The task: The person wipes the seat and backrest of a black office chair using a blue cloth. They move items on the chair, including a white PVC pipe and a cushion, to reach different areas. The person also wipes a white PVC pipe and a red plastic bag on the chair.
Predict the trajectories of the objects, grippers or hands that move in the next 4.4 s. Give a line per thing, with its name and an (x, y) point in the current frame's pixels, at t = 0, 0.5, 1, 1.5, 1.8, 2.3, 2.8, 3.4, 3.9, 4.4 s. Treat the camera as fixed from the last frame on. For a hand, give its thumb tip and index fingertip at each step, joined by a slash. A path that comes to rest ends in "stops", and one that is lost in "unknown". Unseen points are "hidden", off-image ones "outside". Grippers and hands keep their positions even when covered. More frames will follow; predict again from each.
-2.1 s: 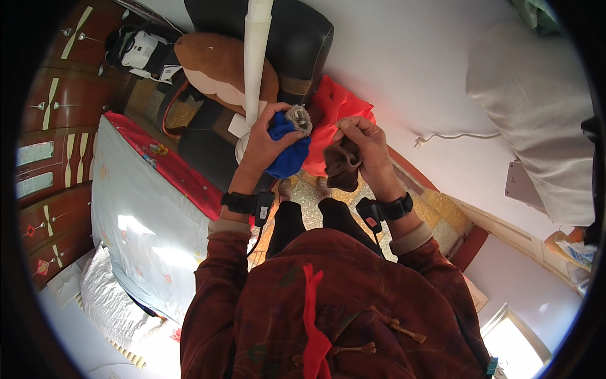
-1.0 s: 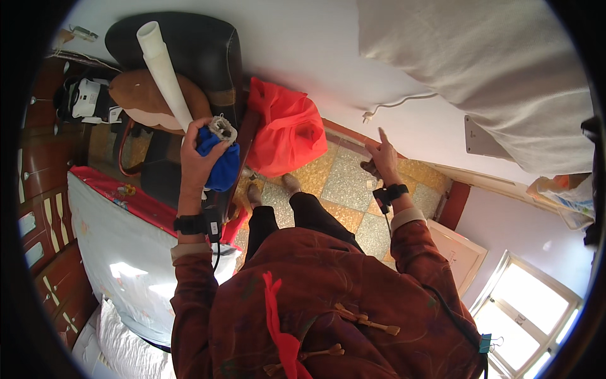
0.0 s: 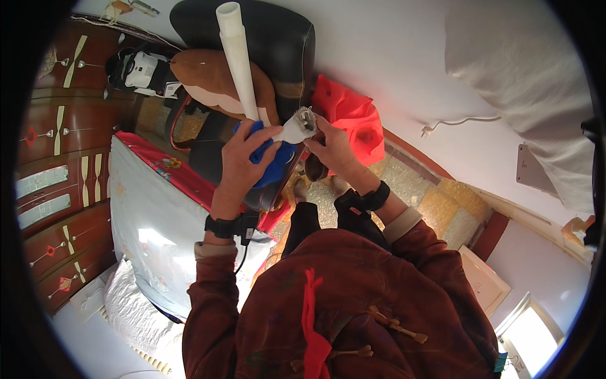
blue cloth: (272, 161) (267, 153) (268, 169) (271, 169) (271, 174) (274, 175) (282, 179) (281, 172) (279, 171) (285, 174)
brown cloth: (315, 167) (309, 177) (299, 183) (297, 182) (297, 181) (316, 181) (349, 141) (378, 168) (421, 187) (380, 173)
white vacuum body with wrapped cord: (280, 135) (283, 140) (276, 143) (272, 140) (270, 140) (272, 141) (255, 153) (276, 144) (273, 140) (280, 146)
left hand: (277, 145)/(278, 124) (296, 141)/(295, 128) (276, 146)/(277, 138) (273, 143)/(269, 134) (281, 150)/(268, 129) (291, 154)/(284, 126) (301, 154)/(294, 127) (301, 153)/(288, 121) (296, 152)/(281, 120) (303, 153)/(291, 122)
right hand: (306, 142)/(305, 114) (301, 152)/(300, 123) (290, 160)/(290, 130) (290, 157)/(289, 125) (289, 157)/(288, 126) (305, 148)/(303, 122) (297, 139)/(295, 130) (388, 129)/(387, 127) (424, 166)/(429, 156) (377, 149)/(377, 136)

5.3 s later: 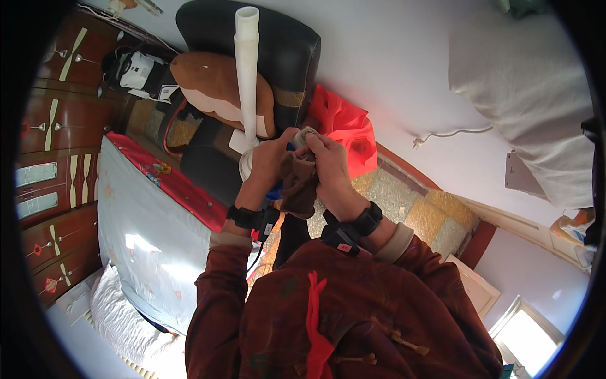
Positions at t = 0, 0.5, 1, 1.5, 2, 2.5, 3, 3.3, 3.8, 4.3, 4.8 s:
blue cloth: (276, 189) (277, 193) (291, 175) (288, 174) (288, 176) (287, 183) stops
brown cloth: (299, 185) (299, 177) (363, 187) (410, 198) (345, 189) (346, 178) (339, 177) (382, 186) (333, 189) (312, 183) (319, 180)
white vacuum body with wrapped cord: (260, 156) (258, 157) (268, 155) (278, 147) (278, 153) (269, 158) stops
left hand: (297, 156)/(296, 132) (299, 153)/(299, 133) (310, 155)/(300, 128) (305, 155)/(294, 130) (305, 158)/(295, 130) (308, 160)/(297, 135) (309, 162)/(298, 138) (309, 161)/(298, 137) (308, 161)/(299, 135) (306, 160)/(300, 133) (310, 156)/(301, 131)
right hand: (310, 134)/(300, 136) (312, 131)/(309, 133) (370, 147)/(365, 149) (419, 179)/(417, 175) (342, 160)/(337, 147) (319, 157)/(319, 154) (325, 152)/(325, 150) (377, 169)/(378, 171) (330, 164)/(330, 150) (303, 143)/(308, 140) (325, 146)/(324, 143)

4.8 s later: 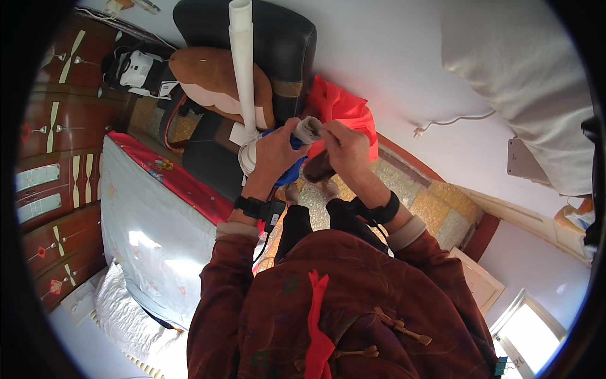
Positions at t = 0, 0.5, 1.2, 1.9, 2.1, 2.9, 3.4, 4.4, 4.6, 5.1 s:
blue cloth: (291, 171) (289, 173) (292, 167) (291, 169) (291, 169) (294, 171) (296, 172) (301, 168) (283, 133) (304, 158)
brown cloth: (318, 168) (313, 164) (395, 192) (338, 158) (325, 165) (321, 171) (341, 143) (330, 157) (331, 161) (327, 145)
left hand: (309, 145)/(300, 120) (308, 147)/(299, 123) (311, 145)/(300, 120) (308, 147)/(300, 122) (309, 146)/(301, 121) (311, 144)/(301, 121) (312, 147)/(304, 125) (319, 144)/(307, 120) (322, 142)/(310, 117) (319, 129)/(301, 108)
right hand: (323, 133)/(322, 131) (309, 128)/(313, 132) (397, 172)/(401, 175) (309, 145)/(319, 139) (309, 139)/(316, 133) (312, 130)/(317, 126) (319, 140)/(318, 133) (326, 124)/(330, 124) (330, 126)/(329, 127) (331, 113)/(327, 112)

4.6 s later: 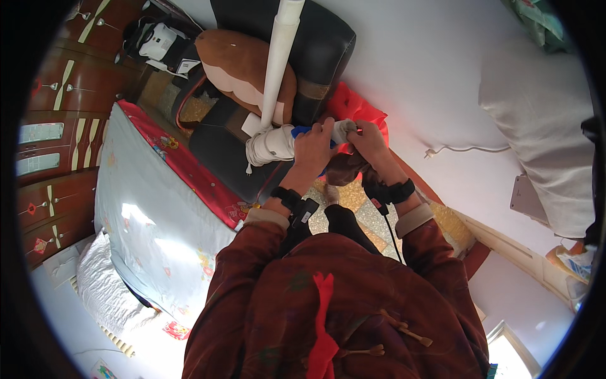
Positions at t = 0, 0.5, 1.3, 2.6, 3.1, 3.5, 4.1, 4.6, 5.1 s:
blue cloth: (301, 133) (319, 161) (325, 167) (302, 130) (324, 165) (324, 164) (317, 160) (325, 167) (304, 159)
brown cloth: (344, 168) (344, 152) (364, 146) (339, 170) (385, 152) (383, 150) (391, 198) (350, 159) (342, 153)
white vacuum body with wrapped cord: (282, 143) (282, 138) (286, 140) (284, 141) (284, 139) (285, 140) (289, 131) stops
left hand: (338, 148)/(330, 121) (338, 135)/(324, 111) (339, 142)/(329, 121) (335, 140)/(328, 118) (335, 140)/(327, 117) (338, 140)/(329, 115) (326, 139)/(315, 120) (324, 169)/(321, 151) (296, 143)/(296, 138)
right hand: (349, 134)/(348, 134) (354, 121)/(349, 120) (348, 129)/(346, 114) (333, 126)/(337, 131) (348, 148)/(350, 142) (348, 148)/(349, 136) (408, 172)/(403, 173) (358, 158)/(353, 145) (346, 152)/(346, 135)

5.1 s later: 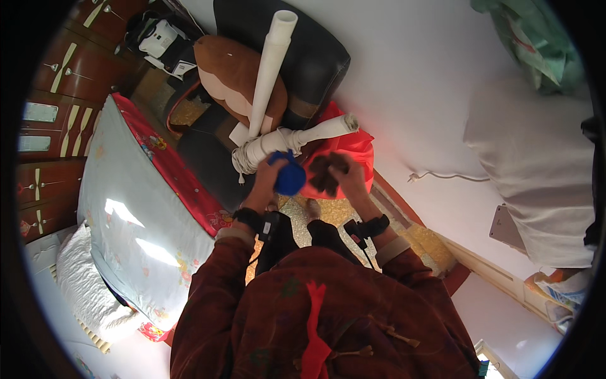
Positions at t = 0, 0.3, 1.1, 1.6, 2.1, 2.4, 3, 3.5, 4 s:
blue cloth: (288, 175) (273, 149) (258, 157) (269, 167) (273, 180) (288, 158) (326, 141) (325, 124) (316, 117)
brown cloth: (326, 172) (344, 125) (285, 143) (278, 142) (286, 173) (337, 127) (370, 140) (347, 161) (337, 171)
left hand: (282, 159)/(281, 154) (272, 139)/(257, 136) (254, 150)/(248, 147) (265, 162)/(259, 157) (272, 170)/(266, 162) (285, 156)/(276, 143) (334, 130)/(333, 107) (339, 130)/(349, 119) (349, 128)/(348, 126)
right hand: (329, 172)/(331, 155) (331, 138)/(332, 119) (288, 161)/(283, 141) (272, 152)/(268, 138) (292, 182)/(286, 171) (329, 145)/(322, 126) (372, 151)/(383, 132) (350, 169)/(350, 158) (339, 184)/(338, 174)

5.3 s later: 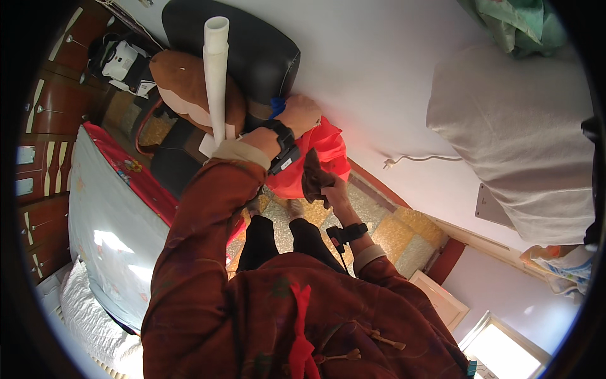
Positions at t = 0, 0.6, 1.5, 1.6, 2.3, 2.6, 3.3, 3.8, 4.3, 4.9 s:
blue cloth: (277, 106) (283, 146) (275, 145) (285, 132) (293, 178) (301, 184) (293, 161) (321, 178) (303, 163) (298, 153)
brown cloth: (315, 177) (324, 135) (298, 151) (307, 144) (299, 149) (302, 157) (287, 134) (271, 143) (305, 124) (314, 157)
left hand: (312, 121)/(312, 119) (286, 148)/(279, 124) (279, 140)/(276, 120) (287, 130)/(282, 111) (283, 157)/(290, 152) (293, 165)/(297, 160) (278, 143)/(281, 146) (316, 150)/(315, 144) (290, 141)/(294, 147) (289, 135)/(291, 137)
right hand: (322, 189)/(320, 177) (319, 136)/(325, 132) (299, 154)/(300, 145) (303, 146)/(306, 134) (294, 153)/(296, 134) (298, 155)/(293, 145) (277, 145)/(270, 139) (275, 144)/(263, 139) (309, 128)/(300, 115) (317, 161)/(314, 146)

